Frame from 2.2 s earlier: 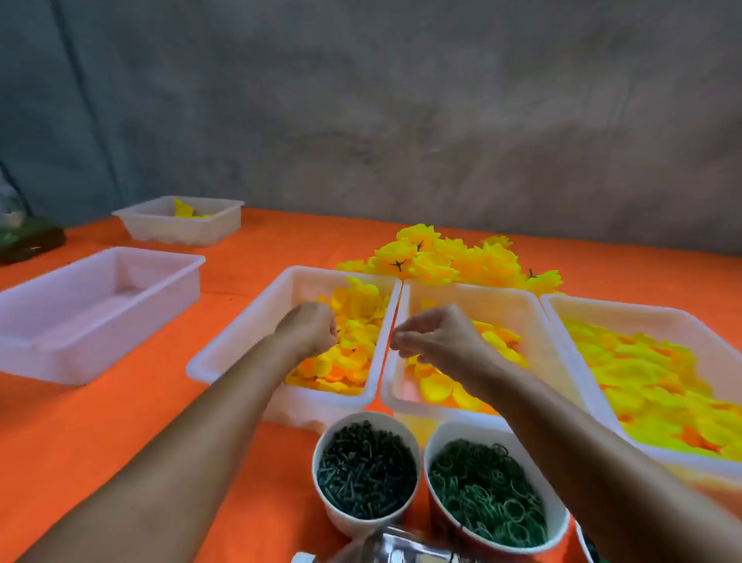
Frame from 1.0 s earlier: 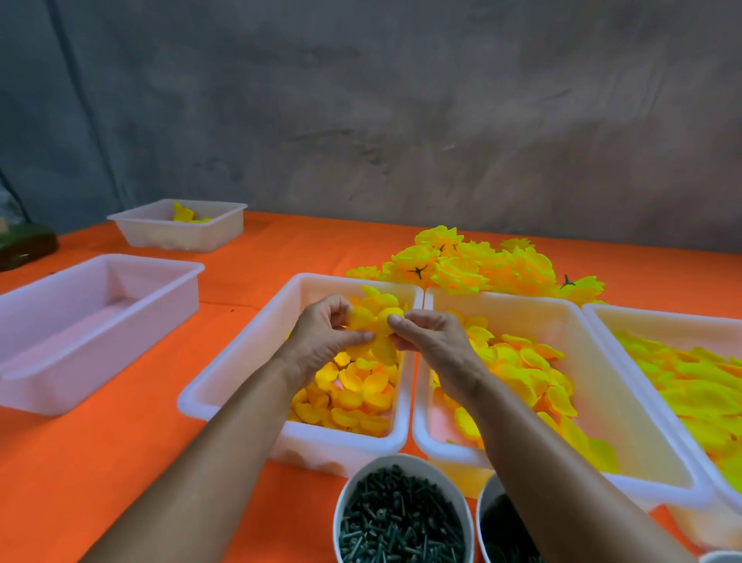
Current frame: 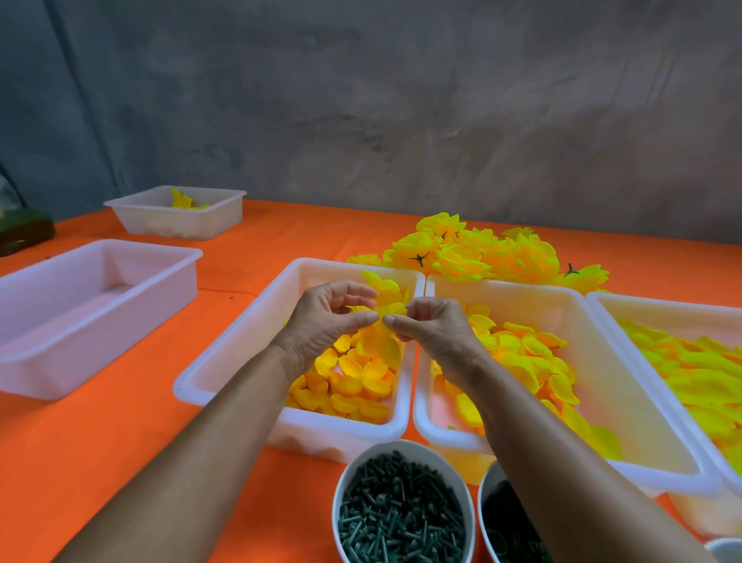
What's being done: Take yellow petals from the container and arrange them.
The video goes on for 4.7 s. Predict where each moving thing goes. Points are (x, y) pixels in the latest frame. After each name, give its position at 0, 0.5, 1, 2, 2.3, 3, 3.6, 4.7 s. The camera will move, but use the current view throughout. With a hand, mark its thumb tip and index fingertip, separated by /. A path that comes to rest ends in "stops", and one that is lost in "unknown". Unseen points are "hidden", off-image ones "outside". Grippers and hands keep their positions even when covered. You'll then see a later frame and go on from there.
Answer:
small yellow fabric petal: (381, 329) (379, 310) (333, 288) (369, 306) (363, 307) (365, 355) hidden hidden
small yellow fabric petal: hidden hidden (385, 337) (357, 370) (357, 370) hidden hidden hidden
rounded yellow fabric petal: hidden hidden hidden hidden hidden hidden (493, 379) (508, 341)
left hand: (380, 315)/(379, 300) (369, 302)/(358, 302) (336, 269)/(331, 271) (381, 303)/(377, 301) (370, 303)/(366, 299) (373, 367)/(373, 352) (458, 337)/(455, 324) (478, 331)/(476, 334)
right hand: (381, 317)/(396, 328) (391, 302)/(395, 314) (384, 313)/(388, 302) (380, 319)/(375, 328) (376, 315)/(384, 328) (436, 293)/(426, 299) (520, 374)/(525, 358) (549, 319)/(544, 339)

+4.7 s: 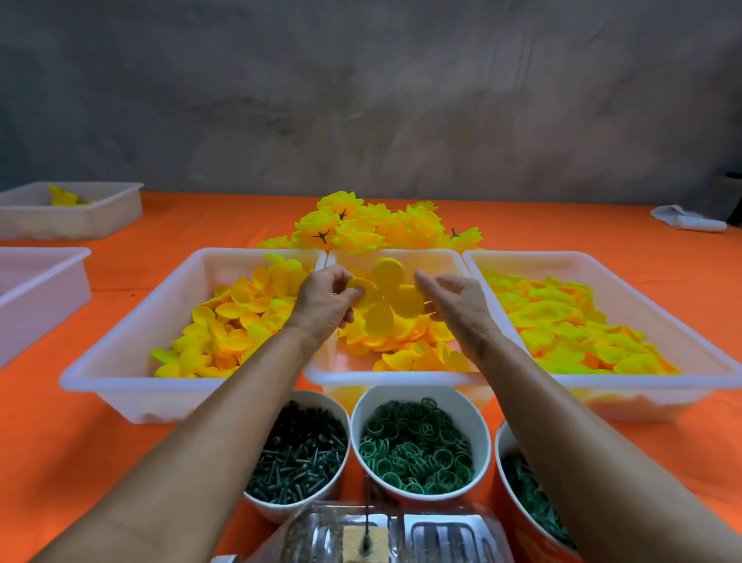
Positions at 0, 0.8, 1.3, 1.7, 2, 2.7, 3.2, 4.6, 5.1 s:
rounded yellow fabric petal: (386, 296) (382, 335) hidden hidden hidden hidden hidden hidden hidden
rounded yellow fabric petal: hidden hidden (416, 320) (390, 312) (392, 307) (439, 322) (440, 343) hidden hidden
left hand: (362, 291)/(359, 293) (366, 317)/(380, 317) (402, 307)/(399, 299) (384, 312)/(380, 310) (388, 307)/(381, 306) (348, 296)/(367, 291) (340, 300)/(365, 289) (373, 296)/(366, 287) (373, 293)/(362, 270)
right hand: (415, 273)/(413, 290) (434, 334)/(427, 330) (413, 307)/(406, 292) (405, 290)/(395, 301) (402, 299)/(400, 309) (450, 311)/(443, 298) (448, 303)/(428, 291) (388, 300)/(392, 303) (388, 300)/(385, 301)

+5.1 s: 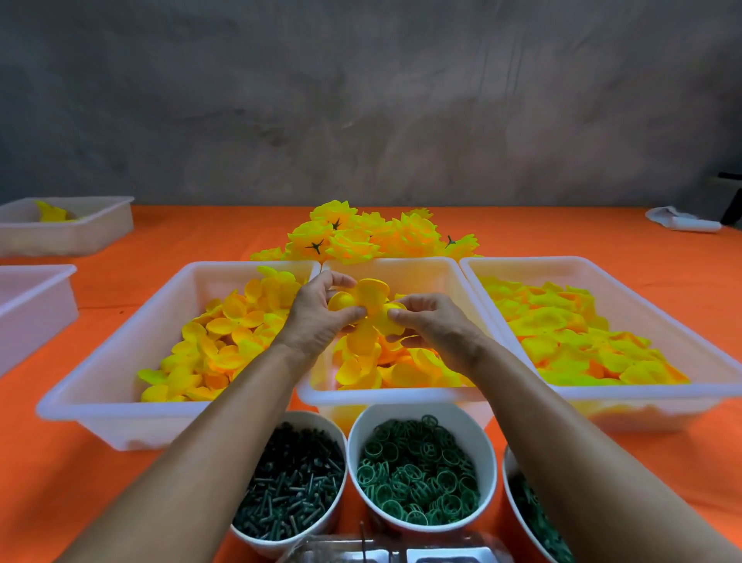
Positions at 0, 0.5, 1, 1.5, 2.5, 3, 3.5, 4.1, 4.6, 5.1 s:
rounded yellow fabric petal: (369, 312) (378, 316) (386, 313) (372, 314) (370, 306) (373, 312) (379, 322) stops
left hand: (368, 306)/(357, 282) (382, 308)/(365, 281) (391, 321)/(375, 302) (379, 328)/(366, 310) (364, 297)/(363, 283) (389, 307)/(374, 293) (384, 324)/(366, 313) (374, 306)/(375, 296) (376, 311)/(377, 298) (375, 308)/(360, 308)
right hand: (384, 313)/(381, 313) (384, 304)/(405, 312) (380, 299)/(393, 312) (388, 315)/(386, 314) (393, 301)/(392, 299) (382, 309)/(383, 310) (383, 301)/(398, 308) (374, 314)/(391, 313) (386, 305)/(380, 288) (388, 302)/(390, 303)

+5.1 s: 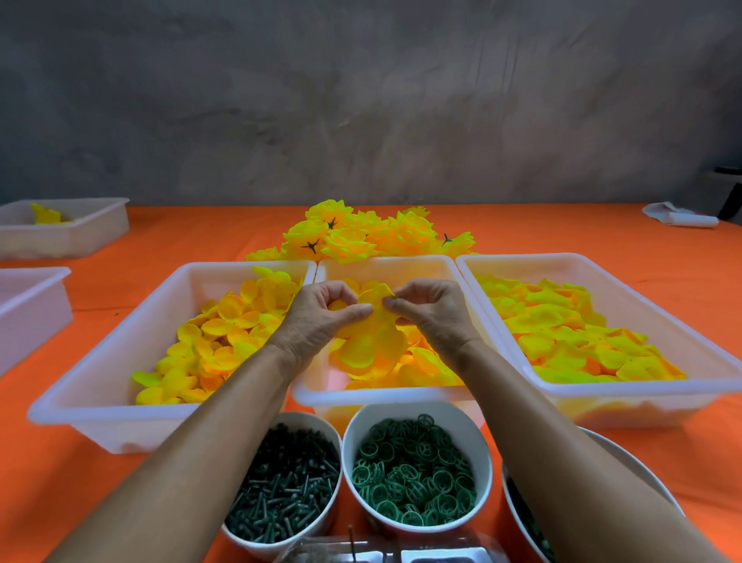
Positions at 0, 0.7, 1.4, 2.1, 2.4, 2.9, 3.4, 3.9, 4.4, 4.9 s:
rounded yellow fabric petal: (371, 325) (374, 326) (404, 291) (382, 307) (374, 306) (366, 303) (351, 294) (345, 284) (364, 295) (355, 296)
rounded yellow fabric petal: hidden hidden hidden hidden hidden (418, 301) (411, 300) (407, 347) hidden hidden
left hand: (370, 307)/(355, 308) (365, 300)/(372, 279) (364, 314)/(372, 301) (379, 300)/(366, 324) (362, 309)/(364, 299) (355, 302)/(351, 295) (348, 289)/(342, 297) (335, 284)/(334, 283) (355, 299)/(342, 297) (373, 304)/(333, 309)
right hand: (383, 301)/(385, 302) (380, 304)/(400, 308) (416, 274)/(417, 277) (366, 324)/(396, 316) (382, 297)/(389, 305) (418, 272)/(417, 286) (419, 263)/(402, 288) (404, 306)/(407, 318) (386, 288)/(393, 300) (366, 318)/(368, 300)

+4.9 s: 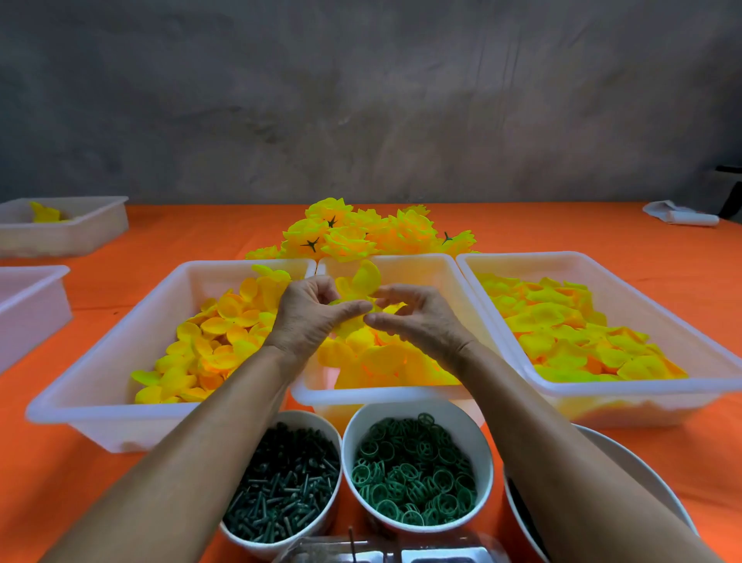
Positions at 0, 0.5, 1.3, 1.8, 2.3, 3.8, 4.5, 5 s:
rounded yellow fabric petal: (355, 295) (373, 297) (351, 274) (369, 305) (385, 324) hidden hidden hidden
rounded yellow fabric petal: hidden hidden (416, 287) (402, 344) hidden hidden hidden hidden
pointed yellow fabric petal: hidden hidden hidden hidden hidden (547, 293) (537, 321) hidden
left hand: (373, 302)/(333, 307) (366, 296)/(343, 305) (340, 287)/(340, 283) (353, 312)/(355, 304) (364, 318)/(368, 308) (508, 299)/(495, 306) (508, 296)/(492, 294) (509, 296)/(494, 296)
right hand: (366, 316)/(368, 299) (389, 301)/(391, 305) (407, 301)/(409, 302) (400, 297)/(422, 321) (435, 270)/(429, 299) (561, 308)/(557, 303) (546, 365)/(548, 339) (539, 325)/(548, 337)

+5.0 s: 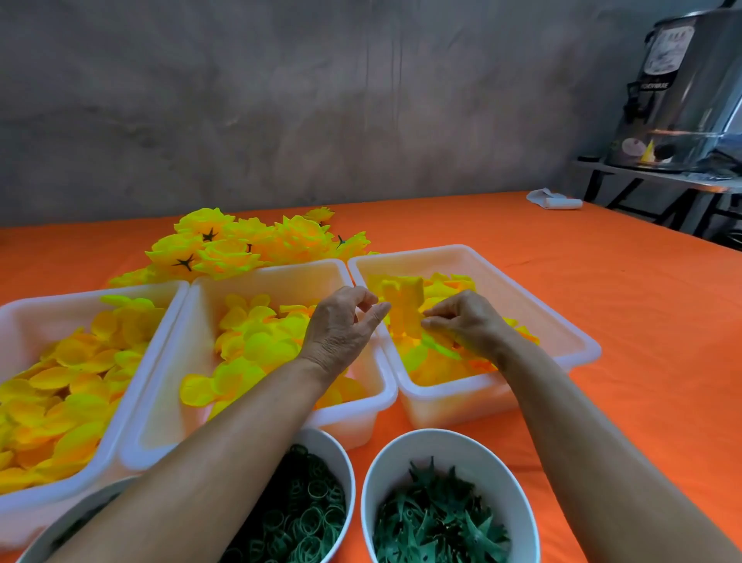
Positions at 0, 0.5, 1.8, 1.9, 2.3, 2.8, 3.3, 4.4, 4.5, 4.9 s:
pointed yellow fabric petal: (420, 319) (435, 322) (442, 302) (453, 300) (462, 333) hidden hidden hidden hidden hidden
pointed yellow fabric petal: hidden hidden hidden hidden hidden (399, 295) (394, 279) (393, 305) (394, 305) (386, 299)
left hand: (386, 299)/(375, 301) (394, 303)/(380, 303) (381, 294)/(374, 305) (382, 294)/(375, 304) (381, 294)/(374, 304) (373, 288)/(368, 302) (371, 275)/(358, 273) (383, 297)/(388, 293) (383, 296)/(387, 292) (372, 290)/(377, 290)
right hand: (422, 323)/(431, 334) (436, 278)/(462, 301) (450, 291)/(436, 298) (452, 298)/(444, 300) (443, 286)/(461, 255) (410, 297)/(416, 307) (414, 283)/(411, 277) (396, 296)/(422, 302) (397, 291)/(417, 300) (401, 280)/(396, 281)

